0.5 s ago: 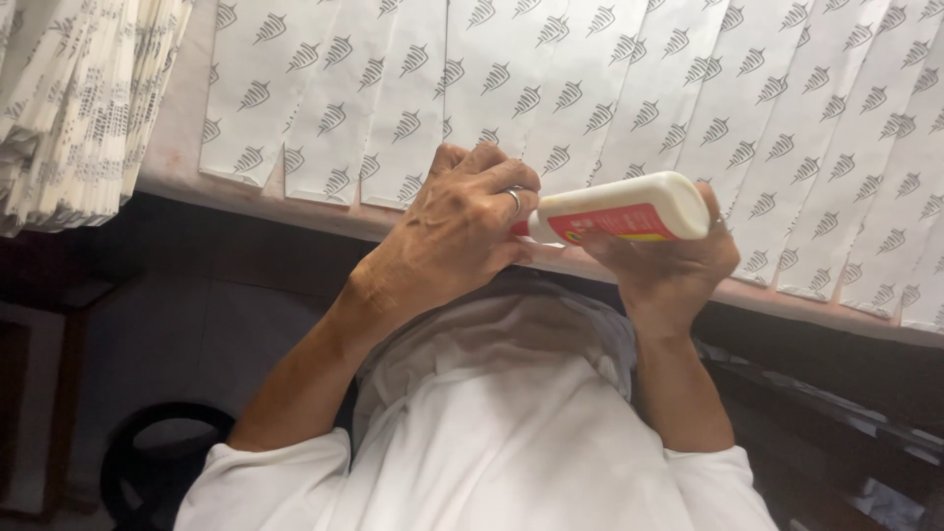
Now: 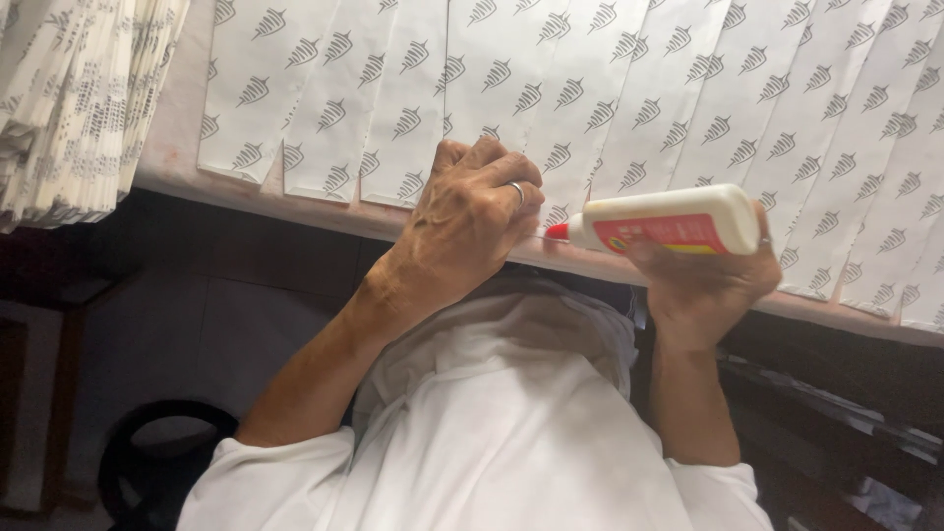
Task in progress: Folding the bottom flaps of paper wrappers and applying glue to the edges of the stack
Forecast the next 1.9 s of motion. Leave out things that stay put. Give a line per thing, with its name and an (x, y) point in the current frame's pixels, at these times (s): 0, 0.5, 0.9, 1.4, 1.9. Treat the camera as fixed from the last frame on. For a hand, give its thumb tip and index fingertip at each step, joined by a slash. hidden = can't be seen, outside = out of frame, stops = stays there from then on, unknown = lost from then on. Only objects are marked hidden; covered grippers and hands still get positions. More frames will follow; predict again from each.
white glue bottle with red nozzle: (661, 223) (717, 237) (595, 197) (602, 190) (538, 185)
left hand: (537, 204)/(524, 221) (518, 195)/(517, 191) (465, 220)/(452, 207) (459, 211)/(451, 209) (443, 186)/(446, 198)
right hand: (631, 240)/(721, 206) (693, 252)/(760, 248) (566, 212)/(639, 181) (570, 201)/(633, 178) (511, 202)/(576, 185)

